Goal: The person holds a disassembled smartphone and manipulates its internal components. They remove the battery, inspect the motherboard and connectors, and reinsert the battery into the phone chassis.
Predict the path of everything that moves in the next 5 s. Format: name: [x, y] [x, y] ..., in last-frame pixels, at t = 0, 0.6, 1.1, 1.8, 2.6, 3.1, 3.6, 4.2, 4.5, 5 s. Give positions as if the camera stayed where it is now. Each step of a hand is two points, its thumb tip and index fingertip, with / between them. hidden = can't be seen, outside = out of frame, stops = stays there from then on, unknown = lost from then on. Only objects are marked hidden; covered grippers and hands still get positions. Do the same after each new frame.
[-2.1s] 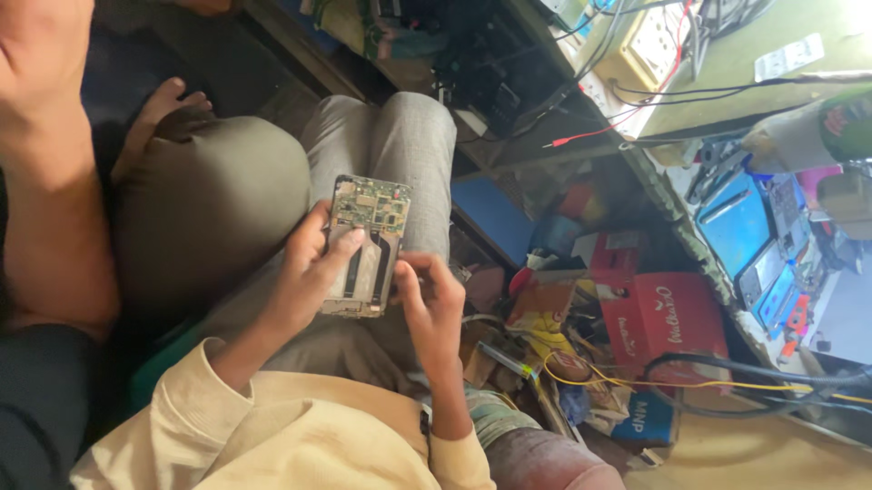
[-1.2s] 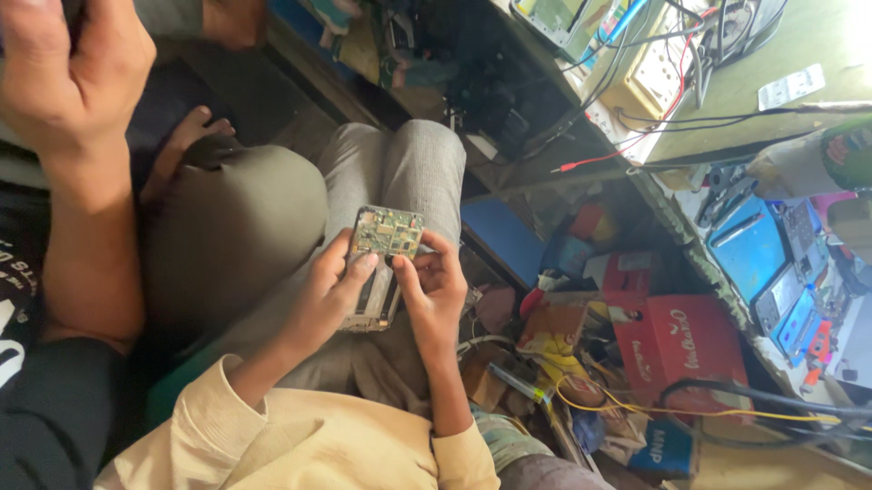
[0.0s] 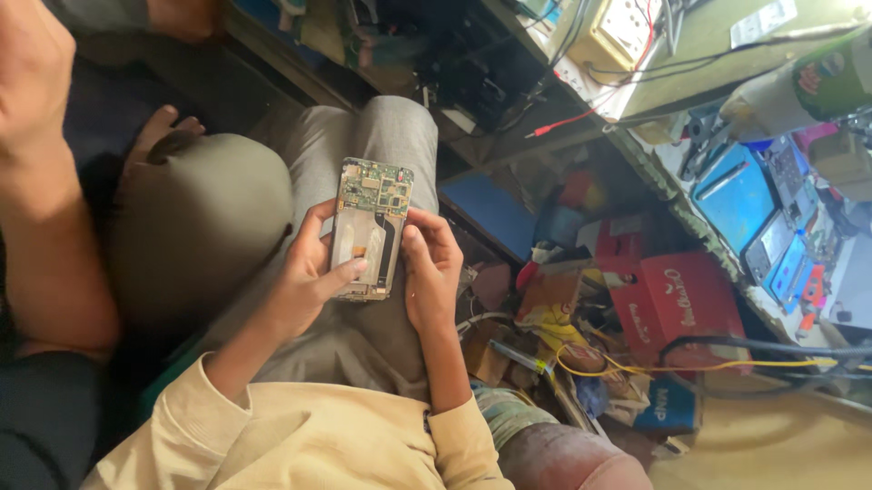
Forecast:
disassembled smartphone with exposed motherboard: [369, 229] [360, 225] [365, 223] [362, 220] [365, 220] [360, 215] [354, 202] stops
left hand: [371, 256]/[357, 188] [361, 231]/[355, 178] [364, 231]/[355, 171] [368, 223]/[357, 168] [371, 217]/[365, 167] [364, 206]/[360, 164] [360, 231]/[363, 156] [334, 193]/[364, 154] stops
right hand: [411, 233]/[409, 214] [373, 215]/[390, 178] [379, 210]/[394, 186] [375, 209]/[382, 186] [379, 201]/[382, 186] [375, 214]/[402, 167] [394, 280]/[392, 256] [382, 280]/[375, 253] [383, 293]/[376, 266] [382, 269]/[377, 256]

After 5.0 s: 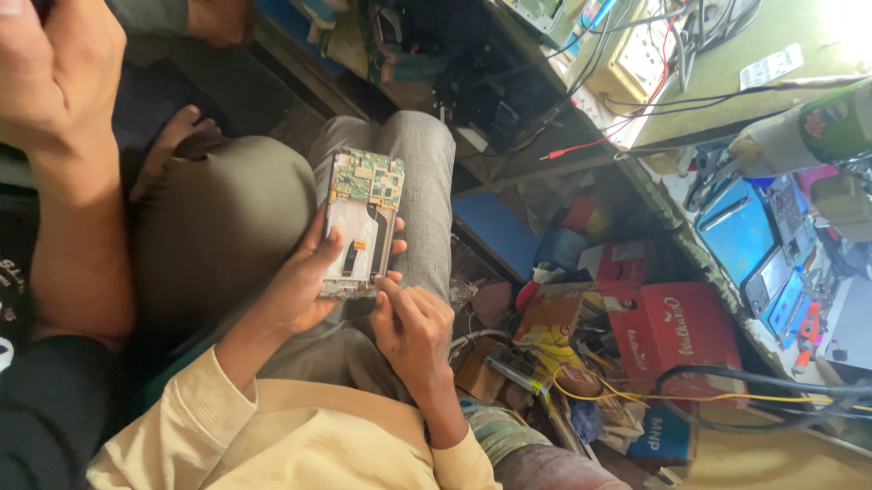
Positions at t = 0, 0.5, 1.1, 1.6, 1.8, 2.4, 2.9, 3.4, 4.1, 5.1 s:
disassembled smartphone with exposed motherboard: [361, 225] [368, 230] [368, 228] [369, 232] [365, 230] [367, 225] [389, 241] [393, 247] stops
left hand: [342, 215]/[376, 177] [343, 225]/[377, 186] [341, 226]/[369, 194] [356, 222]/[379, 187] [350, 222]/[374, 185] [337, 230]/[375, 180] [396, 266]/[397, 197] [389, 241]/[399, 225] [382, 257]/[381, 240] [383, 246]/[378, 249]
right hand: [383, 294]/[378, 281] [389, 264]/[390, 234] [382, 251]/[387, 216] [385, 236]/[388, 212] [381, 237]/[384, 212] [383, 264]/[410, 239] [389, 247]/[391, 238] [391, 247]/[395, 235] [393, 240]/[419, 234] [391, 246]/[400, 236]

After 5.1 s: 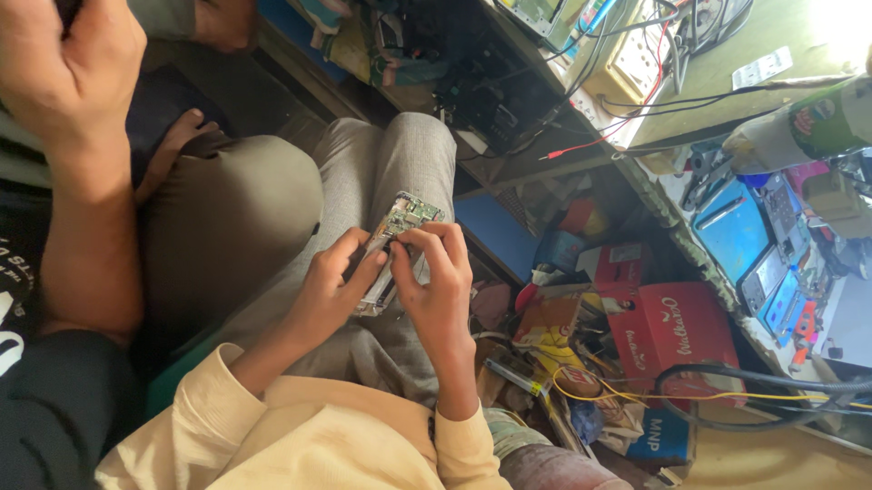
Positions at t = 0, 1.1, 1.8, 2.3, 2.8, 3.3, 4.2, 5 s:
disassembled smartphone with exposed motherboard: [395, 255] [400, 262] [372, 251] [372, 255] [388, 231] [359, 239] [380, 213] [391, 215]
left hand: [389, 248]/[383, 251] [388, 260]/[386, 259] [362, 224]/[367, 221] [359, 226]/[364, 225] [378, 233]/[364, 182] [303, 188]/[389, 202] [367, 225]/[374, 183] [373, 221]/[391, 181]
right hand: [396, 248]/[406, 238] [399, 273]/[392, 258] [393, 277]/[399, 252] [391, 267]/[404, 235] [399, 263]/[416, 240] [377, 234]/[389, 191] [420, 281]/[413, 265] [380, 299]/[400, 247]

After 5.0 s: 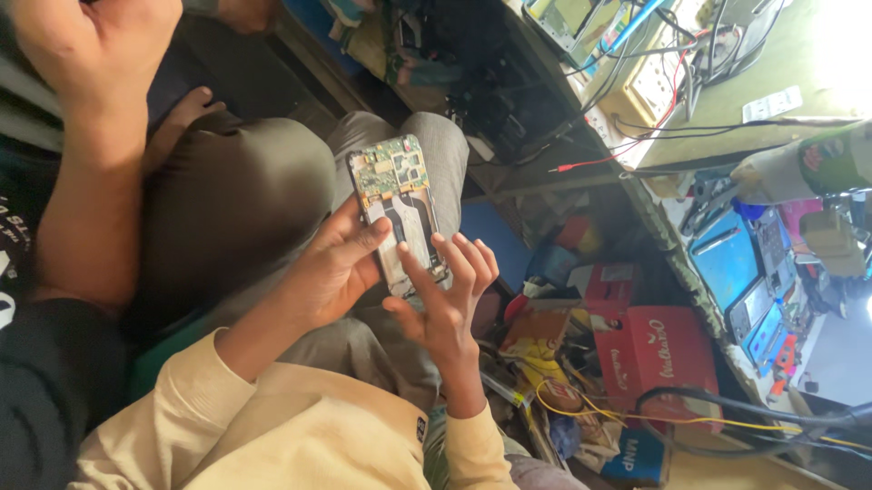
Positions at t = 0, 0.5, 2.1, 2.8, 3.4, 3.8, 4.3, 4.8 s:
disassembled smartphone with exposed motherboard: [399, 216] [409, 231] [363, 226] [373, 204] [365, 268] [365, 246] [362, 261] [369, 259]
flat black phone battery: hidden hidden outside outside [392, 254] [386, 242] [429, 273] [395, 289]
left hand: [382, 220]/[402, 183] [375, 217]/[412, 202] [199, 37]/outside outside [356, 254]/[389, 235] [378, 267]/[384, 224] [400, 323]/[391, 220] [321, 236]/[391, 202]
right hand: [380, 299]/[404, 248] [368, 302]/[403, 226] outside outside [434, 280]/[422, 257] [406, 266]/[435, 215] [443, 266]/[446, 241] [419, 284]/[424, 263]

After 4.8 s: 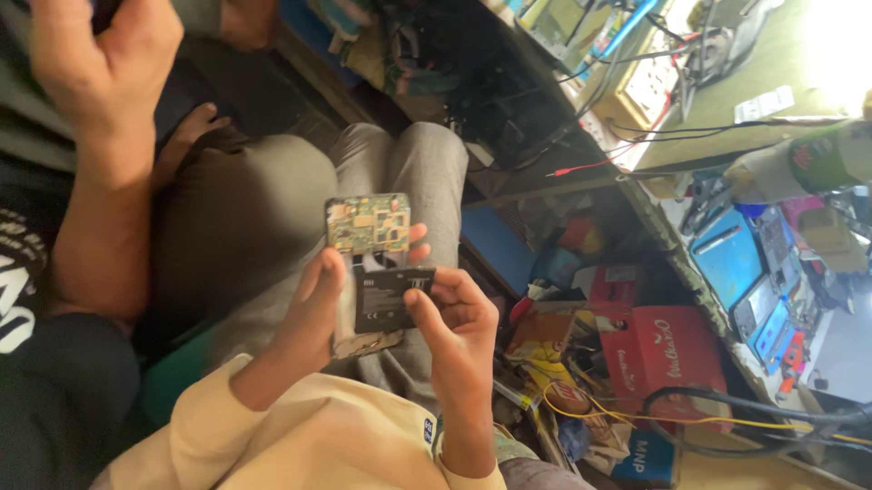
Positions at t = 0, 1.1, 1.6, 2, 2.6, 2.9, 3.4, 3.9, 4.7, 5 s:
disassembled smartphone with exposed motherboard: [368, 272] [397, 264] [382, 247] [391, 251] [392, 251] [400, 257] [393, 260] [399, 271] [383, 244] [377, 244]
flat black phone battery: [394, 299] [469, 275] [585, 285] [545, 261] [548, 299] [403, 269] [381, 275] [391, 285] [371, 261] [371, 267]
left hand: [322, 252]/[387, 217] [367, 249]/[389, 220] [367, 261]/[381, 206] [366, 254]/[391, 216] [360, 249]/[395, 216] [361, 254]/[398, 221] [370, 252]/[403, 236] [384, 265]/[403, 228] [346, 235]/[380, 204] [356, 246]/[377, 205]
right hand: [417, 294]/[421, 273] [500, 278]/[500, 264] [581, 300]/[586, 277] [561, 284]/[582, 283] [564, 312]/[587, 310] [434, 273]/[442, 256] [430, 292]/[425, 267] [449, 304]/[443, 295] [437, 287]/[441, 254] [401, 302]/[406, 280]

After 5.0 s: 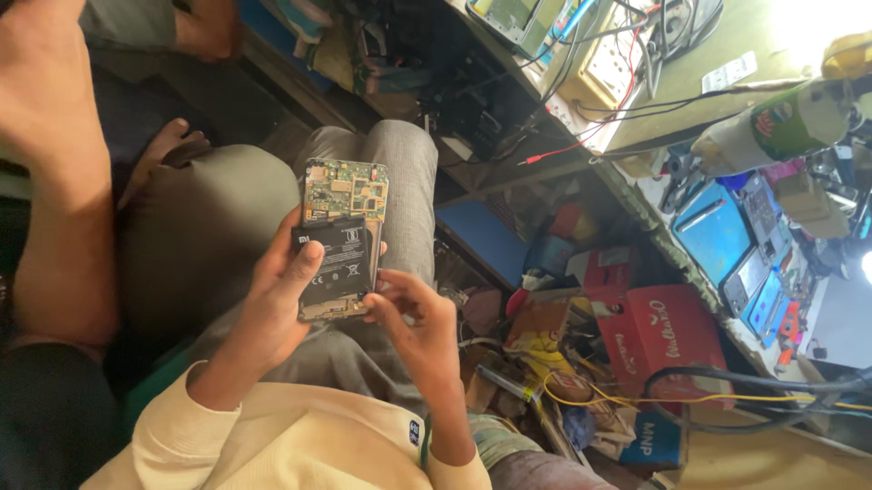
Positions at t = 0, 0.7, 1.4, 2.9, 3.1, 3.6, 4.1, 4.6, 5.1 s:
disassembled smartphone with exposed motherboard: [341, 240] [331, 240] [354, 237] [354, 240] [357, 240] [362, 242] [371, 241] [373, 240] [378, 248]
flat black phone battery: [332, 263] [326, 263] [354, 262] [352, 260] [355, 261] [360, 262] [365, 260] [365, 260] hidden
left hand: [311, 242]/[336, 200] [323, 260]/[336, 205] [345, 267]/[339, 212] [333, 278]/[341, 205] [336, 279]/[340, 205] [342, 287]/[348, 212] [352, 291]/[358, 219] [357, 299]/[368, 223] [354, 304]/[374, 237]
right hand: [373, 298]/[379, 276] [459, 259]/[470, 243] [371, 260]/[385, 241] [348, 296]/[365, 248] [350, 295]/[373, 239] [353, 281]/[376, 232] [358, 278]/[383, 230] [369, 281]/[391, 238] [365, 291]/[395, 246]

